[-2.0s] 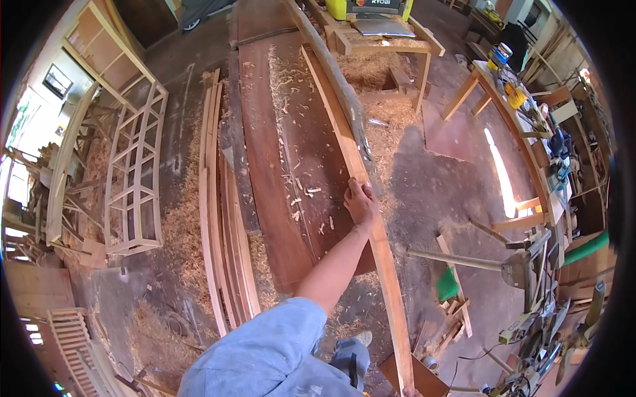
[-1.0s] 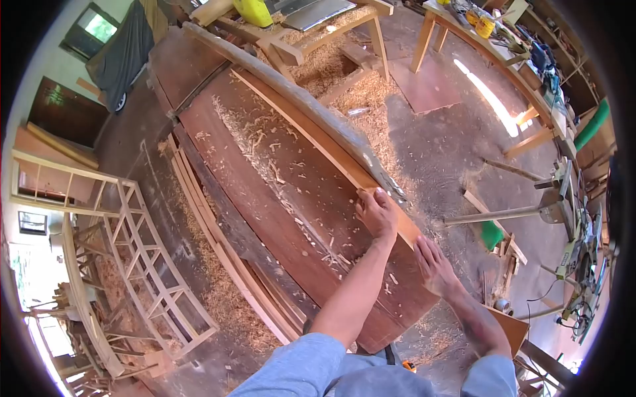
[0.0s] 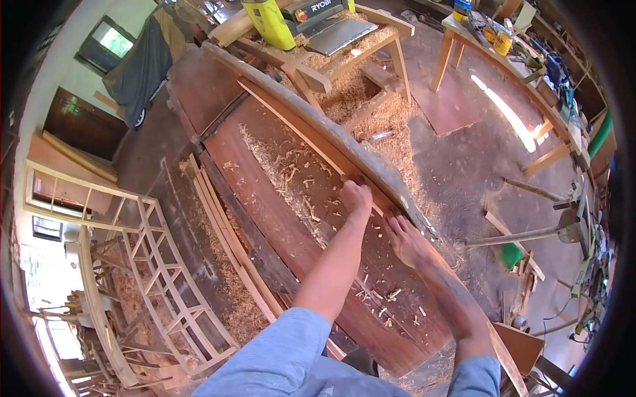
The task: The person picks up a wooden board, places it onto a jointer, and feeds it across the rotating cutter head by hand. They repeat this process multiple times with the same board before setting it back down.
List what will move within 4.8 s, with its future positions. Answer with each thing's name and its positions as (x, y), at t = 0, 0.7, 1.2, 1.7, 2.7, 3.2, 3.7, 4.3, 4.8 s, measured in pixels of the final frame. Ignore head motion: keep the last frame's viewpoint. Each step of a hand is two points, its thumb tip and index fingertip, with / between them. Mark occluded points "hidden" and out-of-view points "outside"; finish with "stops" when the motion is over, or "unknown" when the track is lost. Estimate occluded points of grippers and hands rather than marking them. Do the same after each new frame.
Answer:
long narrow wooden board: (383, 202) (289, 118) (256, 100) (252, 95) (255, 98) (255, 95) (247, 86) (231, 81) (236, 77)
left hand: (358, 184)/(356, 188) (273, 102)/(276, 110) (311, 146)/(296, 132) (288, 111)/(271, 106) (273, 177)/(265, 166) (273, 178)/(265, 166) (274, 181)/(266, 166) (272, 179)/(266, 167) (276, 184)/(271, 171)
right hand: (393, 240)/(387, 218) (300, 135)/(289, 123) (256, 95)/(246, 87) (262, 106)/(255, 94) (284, 132)/(277, 118) (326, 159)/(321, 141) (286, 125)/(287, 121) (248, 88)/(250, 87) (235, 76)/(238, 72)

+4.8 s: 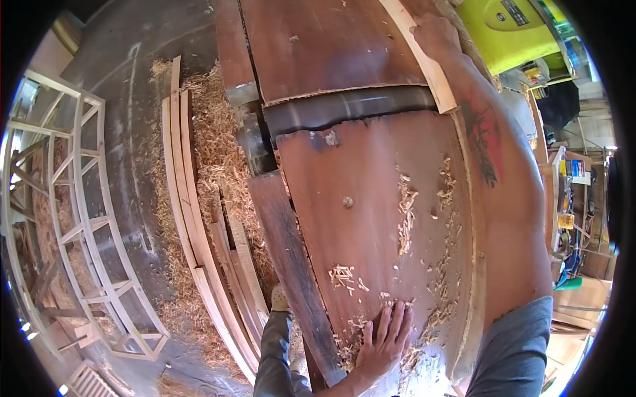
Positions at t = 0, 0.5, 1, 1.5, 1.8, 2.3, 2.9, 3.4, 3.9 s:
long narrow wooden board: (407, 30) (396, 9) (413, 9) (453, 86) (465, 193) (468, 330) (438, 369) outside outside
left hand: (406, 336)/(408, 312) (409, 338)/(408, 311) (410, 336)/(411, 312) (398, 340)/(400, 320) (415, 345)/(413, 326) (471, 331)/(460, 314) (447, 347)/(443, 341) outside outside
right hand: (412, 28)/(416, 24) (404, 15)/(410, 15) (461, 110)/(458, 106) (462, 353)/(465, 341) outside (440, 385)/(455, 383) outside outside outside

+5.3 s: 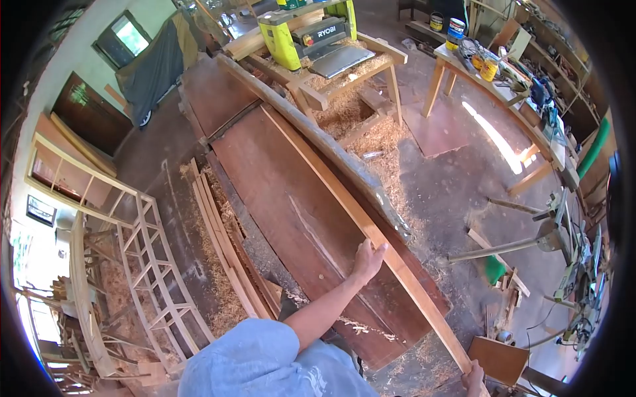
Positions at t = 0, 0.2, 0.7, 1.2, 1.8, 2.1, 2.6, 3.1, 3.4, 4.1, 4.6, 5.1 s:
long narrow wooden board: (381, 243) (382, 232) (375, 220) (368, 208) (341, 180) (329, 169) (298, 138) (304, 145) (311, 151) (352, 193) (331, 168) (320, 159)
left hand: (386, 246)/(376, 250) (383, 227)/(375, 232) (368, 206)/(362, 212) (361, 202)/(355, 201) (335, 170)/(331, 176) (322, 155)/(319, 161) (307, 141)/(301, 146) (302, 137)/(297, 139) (297, 134)/(289, 134) (339, 174)/(328, 172) (319, 151)/(313, 150) (306, 145)/(305, 143)
right hand: (466, 372)/(470, 366) (476, 362)/(480, 355) (469, 348)/(477, 341) (468, 342)/(472, 334) (441, 309)/(451, 292) (412, 272)/(408, 255) (365, 215)/(360, 202) (389, 242)/(394, 231) (432, 301)/(444, 287) (455, 327)/(465, 319) (446, 311)/(451, 304) (434, 299)/(444, 289)

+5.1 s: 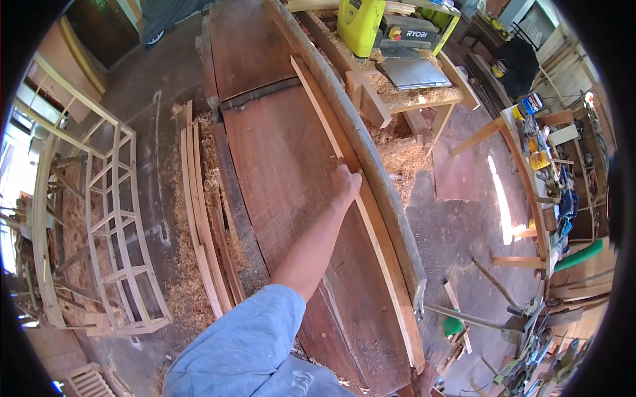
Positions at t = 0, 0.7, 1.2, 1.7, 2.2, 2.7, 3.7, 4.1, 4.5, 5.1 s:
long narrow wooden board: (362, 197) (360, 187) (357, 182) (381, 239) (369, 210) (357, 183) (360, 187) (352, 178) (352, 168) (340, 148)
left hand: (354, 173)/(352, 168) (352, 163)/(349, 156) (351, 152)/(330, 135) (383, 226)/(356, 193) (371, 197)/(344, 162) (360, 165)/(330, 135) (386, 282)/(384, 267) (386, 238)/(368, 213) (353, 161)/(340, 147) (364, 242)/(363, 228)
right hand: (413, 369)/(423, 362) (409, 359)/(423, 350) (408, 355)/(420, 347) (415, 384)/(426, 377) (414, 377)/(430, 364) (409, 359)/(424, 349) (368, 217)/(364, 195) (344, 161)/(344, 138) (388, 282)/(387, 265) (359, 187)/(347, 163)

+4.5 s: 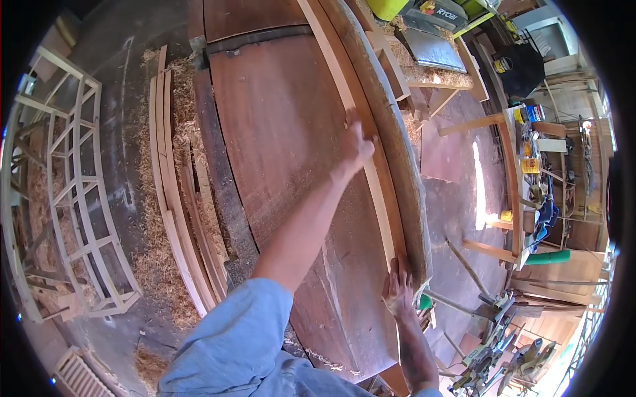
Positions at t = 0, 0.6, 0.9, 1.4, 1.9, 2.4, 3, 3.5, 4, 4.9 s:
long narrow wooden board: (368, 144) (358, 118) (340, 70) (327, 39) (317, 25) (304, 6) (304, 4) outside outside outside
left hand: (368, 136)/(353, 116) (373, 232)/(374, 216) (395, 232)/(391, 204) (370, 147)/(358, 112) (346, 79)/(335, 56) (272, 130)/(274, 115) (264, 143)/(267, 122) (264, 140)/(268, 122) (274, 145)/(276, 123) (246, 163)/(256, 153)
right hand: (392, 274)/(394, 257) (375, 169)/(368, 140) (354, 103)/(346, 76) (376, 127)/(380, 109) (361, 126)/(362, 116) (338, 58)/(338, 54) (322, 20)/(322, 16) (314, 5)/(315, 0) outside (171, 72)/(174, 67)

